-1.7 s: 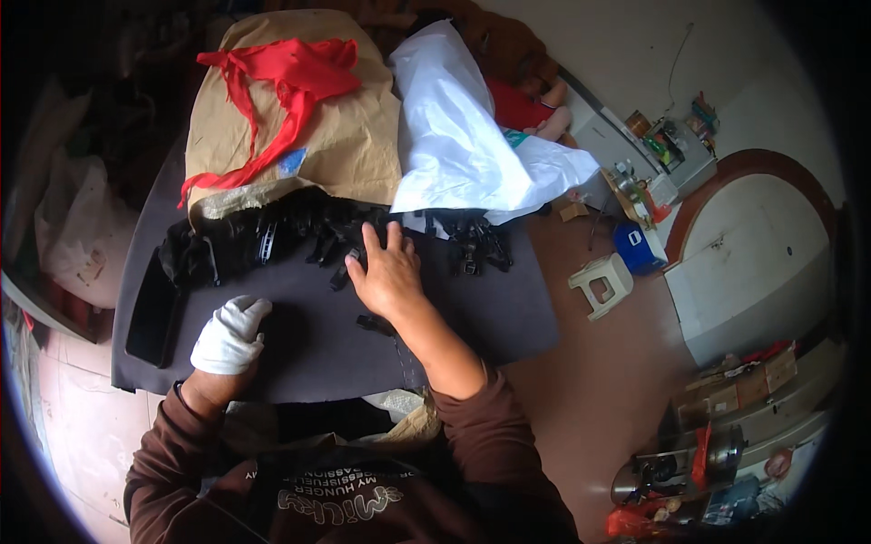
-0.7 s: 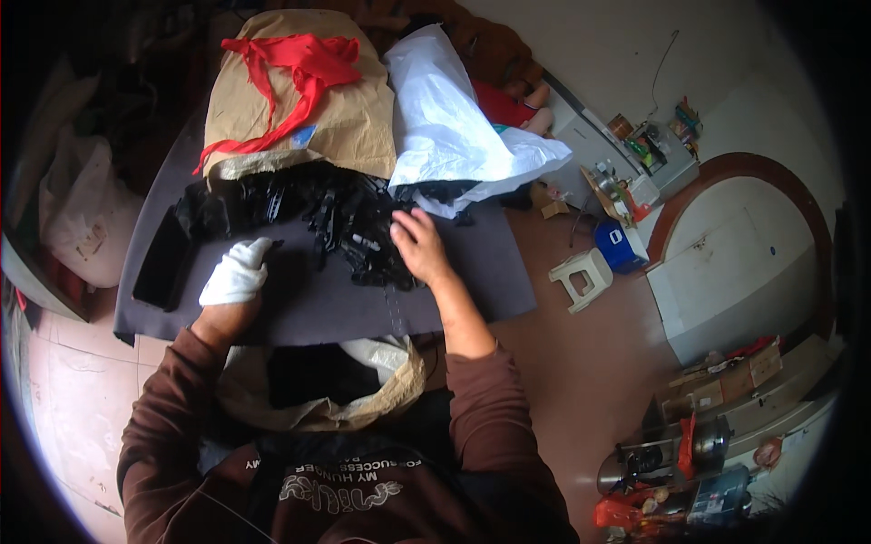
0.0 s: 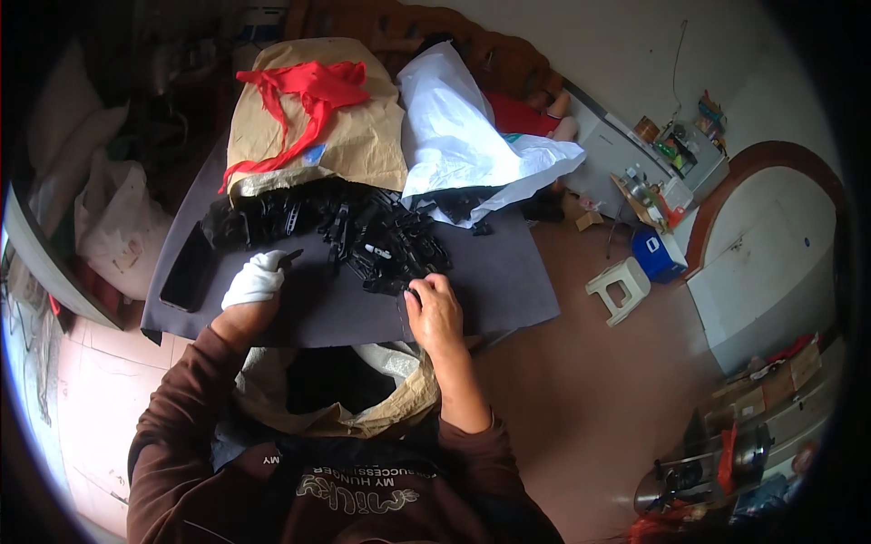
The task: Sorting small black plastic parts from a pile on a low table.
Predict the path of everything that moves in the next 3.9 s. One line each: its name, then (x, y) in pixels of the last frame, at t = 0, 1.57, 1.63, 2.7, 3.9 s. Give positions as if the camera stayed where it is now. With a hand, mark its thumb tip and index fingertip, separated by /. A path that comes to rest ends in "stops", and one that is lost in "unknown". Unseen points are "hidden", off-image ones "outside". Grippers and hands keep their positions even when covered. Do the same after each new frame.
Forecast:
long black plastic housing: (291, 257) (359, 352) (359, 352) (352, 339) (348, 337)
small black plastic clip: (412, 292) hidden hidden (361, 351) (355, 349)
left hand: (277, 273)/(280, 256) (366, 371)/(366, 359) (367, 370)/(367, 359) (346, 373)/(339, 360) (339, 363)/(334, 339)
right hand: (408, 289)/(415, 277) (361, 328)/(368, 329) (361, 329)/(367, 328) (363, 356)/(365, 340) (356, 355)/(358, 340)

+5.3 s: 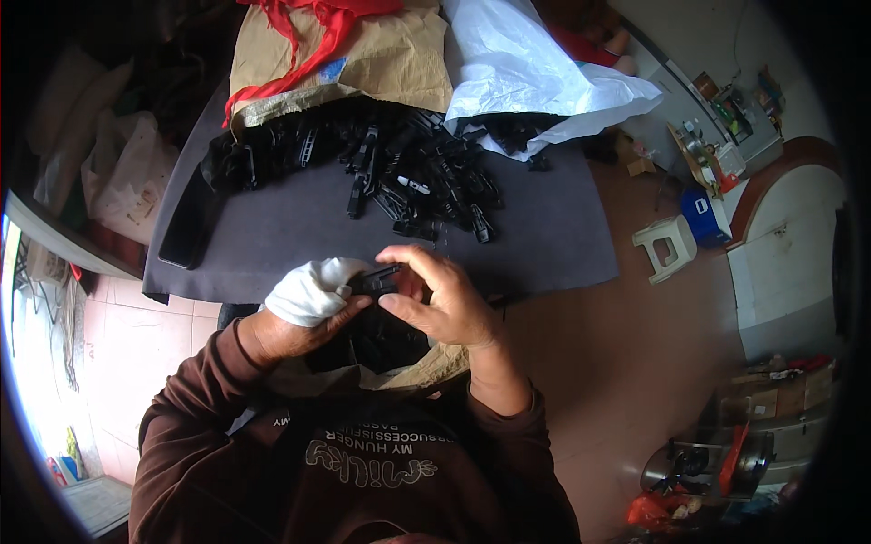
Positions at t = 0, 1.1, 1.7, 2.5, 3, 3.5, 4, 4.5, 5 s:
long black plastic housing: (357, 199) (360, 205) (383, 259) (380, 283) hidden hidden hidden hidden hidden
small black plastic clip: (415, 231) (421, 233) (387, 276) (389, 281) hidden hidden hidden hidden hidden
long black plastic housing: hidden hidden hidden hidden hidden (333, 232) (385, 255) (388, 299) hidden
small black plastic clip: hidden hidden hidden hidden hidden (396, 252) (382, 275) (394, 297) hidden
left hand: (366, 300)/(368, 273) (353, 220)/(350, 214) (369, 288)/(378, 264) (376, 309)/(356, 302) (369, 222)/(370, 194) (323, 235)/(342, 214) (378, 300)/(372, 285) (392, 324)/(388, 321) (343, 261)/(325, 222)
right hand: (385, 289)/(389, 268) (426, 240)/(430, 228) (390, 274)/(402, 274) (386, 282)/(394, 274) (400, 222)/(397, 203) (412, 244)/(414, 242) (383, 275)/(392, 274) (402, 265)/(405, 281) (399, 269)/(414, 243)

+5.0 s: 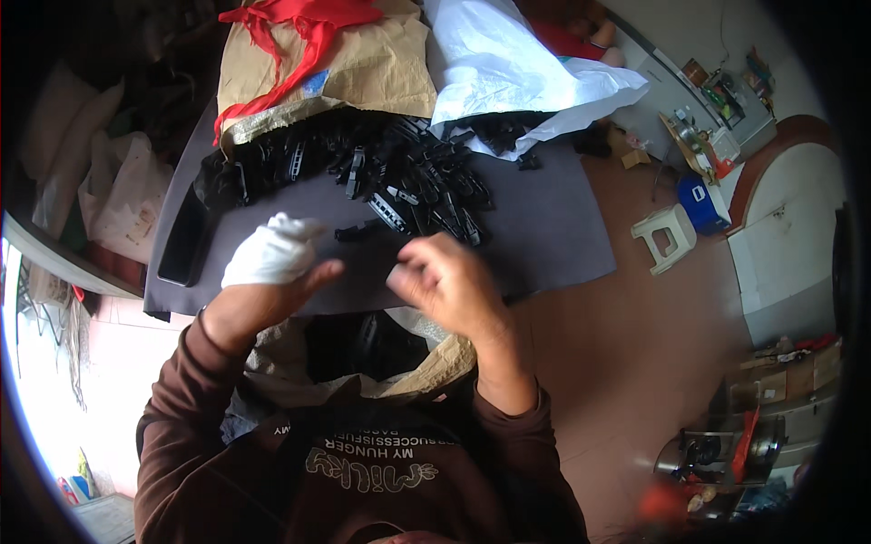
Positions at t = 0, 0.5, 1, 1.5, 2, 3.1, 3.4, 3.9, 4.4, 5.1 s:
long black plastic housing: (359, 231) (335, 238) (343, 250) (348, 249) (356, 282) (383, 315) (371, 292) hidden hidden hidden
small black plastic clip: hidden (435, 228) (460, 214) (426, 246) (377, 292) (391, 311) (384, 289) hidden hidden hidden
long black plastic housing: hidden hidden hidden hidden hidden (374, 221) (374, 221) (377, 218) (366, 254) (388, 310)
small black plastic clip: hidden hidden hidden hidden hidden hidden hidden (436, 234) (383, 278) (395, 306)
left hand: (338, 271)/(318, 234) (330, 248)/(325, 242) (340, 280)/(340, 269) (346, 285)/(346, 278) (369, 309)/(354, 299) (382, 335)/(385, 325) (370, 313)/(354, 314) (362, 238)/(362, 229) (351, 285)/(355, 276) (392, 329)/(382, 325)
right hand: (393, 277)/(407, 250) (432, 235)/(443, 225) (455, 222)/(461, 206) (470, 209)/(470, 197) (375, 296)/(370, 289) (395, 279)/(399, 295) (368, 298)/(373, 290) (438, 242)/(441, 229) (394, 276)/(398, 270) (403, 279)/(406, 290)

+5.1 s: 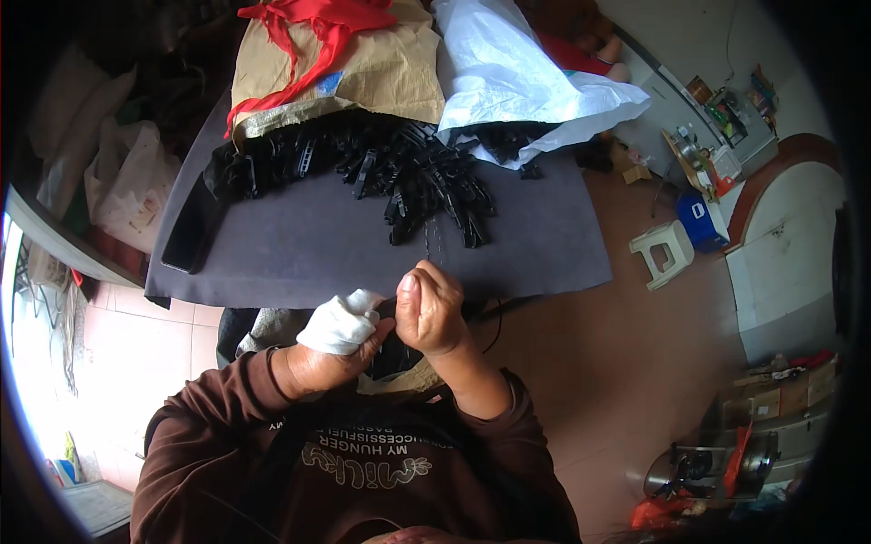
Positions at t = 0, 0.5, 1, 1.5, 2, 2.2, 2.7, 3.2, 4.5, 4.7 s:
long black plastic housing: (386, 307) (371, 292) hidden hidden hidden hidden hidden hidden hidden hidden
long black plastic housing: (403, 228) (403, 228) (392, 216) (332, 218) (382, 267) (377, 272) (381, 305) hidden hidden hidden
small black plastic clip: hidden hidden hidden (403, 245) (385, 284) (382, 286) (386, 303) hidden hidden hidden
left hand: (389, 328)/(380, 324) (345, 276)/(334, 254) (378, 220)/(392, 207) (318, 240)/(320, 234) (353, 298)/(365, 287) (363, 303)/(363, 289) (386, 324)/(376, 319) (344, 185)/(364, 164) (360, 288)/(368, 269) (374, 307)/(370, 294)
right hand: (402, 278)/(404, 290) (364, 302)/(382, 290) (397, 250)/(398, 235) (406, 253)/(408, 237) (384, 292)/(388, 277) (381, 298)/(389, 278) (384, 273)/(392, 282) (390, 256)/(412, 231) (394, 276)/(400, 277) (384, 283)/(391, 282)

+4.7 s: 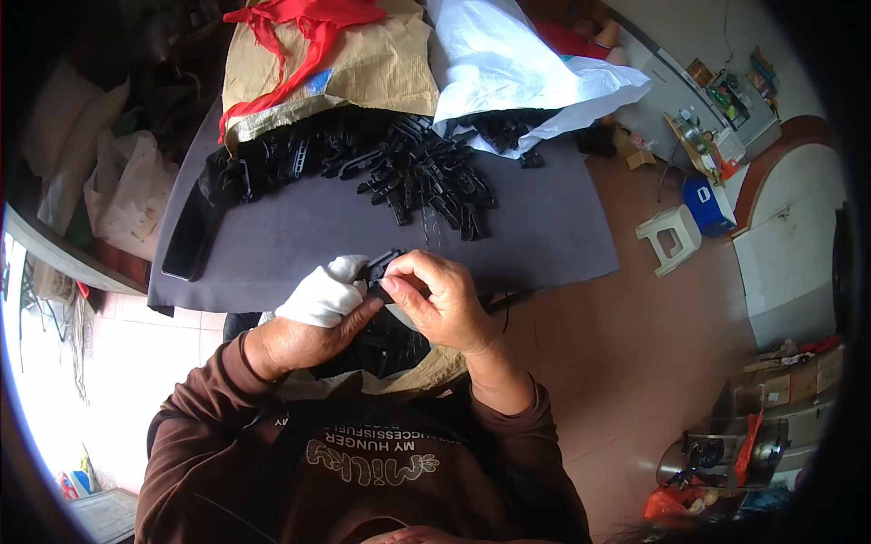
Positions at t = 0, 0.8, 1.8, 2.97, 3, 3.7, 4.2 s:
long black plastic housing: hidden hidden (343, 194) (366, 231) (366, 245) (382, 276) (379, 286)
small black plastic clip: hidden hidden (398, 237) (396, 254) (393, 257) (390, 286) (387, 285)
left hand: (376, 306)/(371, 292) (381, 301)/(364, 303) (329, 212)/(329, 209) (342, 239)/(355, 233) (348, 255)/(363, 248) (375, 307)/(373, 296) (381, 305)/(376, 284)
right hand: (384, 281)/(391, 280) (388, 270)/(400, 269) (416, 244)/(414, 232) (413, 247)/(415, 246) (412, 249)/(414, 247) (392, 274)/(401, 265) (393, 267)/(398, 254)

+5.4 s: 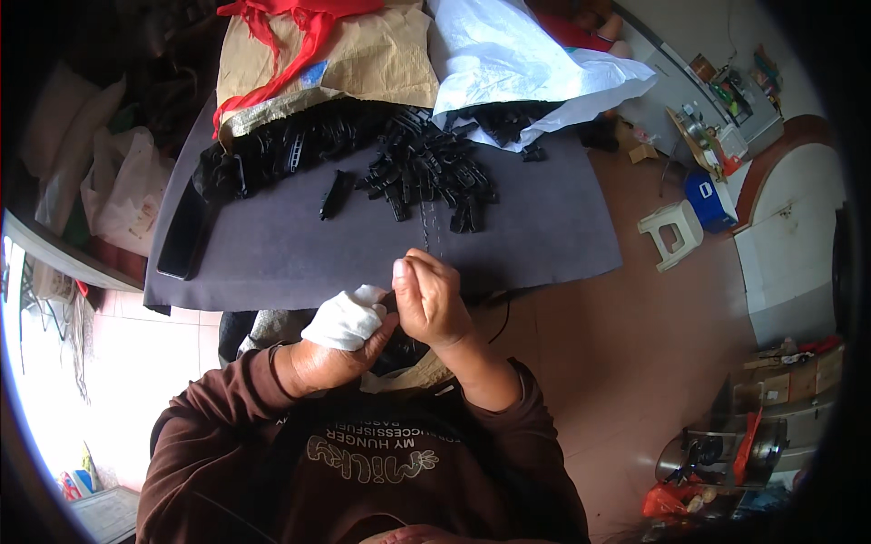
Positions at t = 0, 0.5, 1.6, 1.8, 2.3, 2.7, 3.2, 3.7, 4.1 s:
long black plastic housing: (386, 301) (371, 286) hidden hidden hidden hidden hidden hidden hidden
long black plastic housing: (335, 194) (335, 194) (365, 235) (384, 256) (385, 285) (395, 299) (378, 279) hidden hidden
left hand: (393, 322)/(382, 326) (321, 213)/(334, 192) (348, 266)/(357, 261) (363, 292)/(380, 287) (385, 308)/(377, 305) (398, 325)/(393, 322) (354, 282)/(343, 272) (363, 175)/(381, 166) (333, 219)/(329, 205)
right hand: (392, 265)/(400, 282) (364, 292)/(387, 284) (404, 264)/(404, 258) (385, 268)/(397, 267) (395, 253)/(396, 258) (403, 261)/(406, 279) (373, 294)/(396, 282) (421, 235)/(428, 217) (425, 241)/(428, 222)

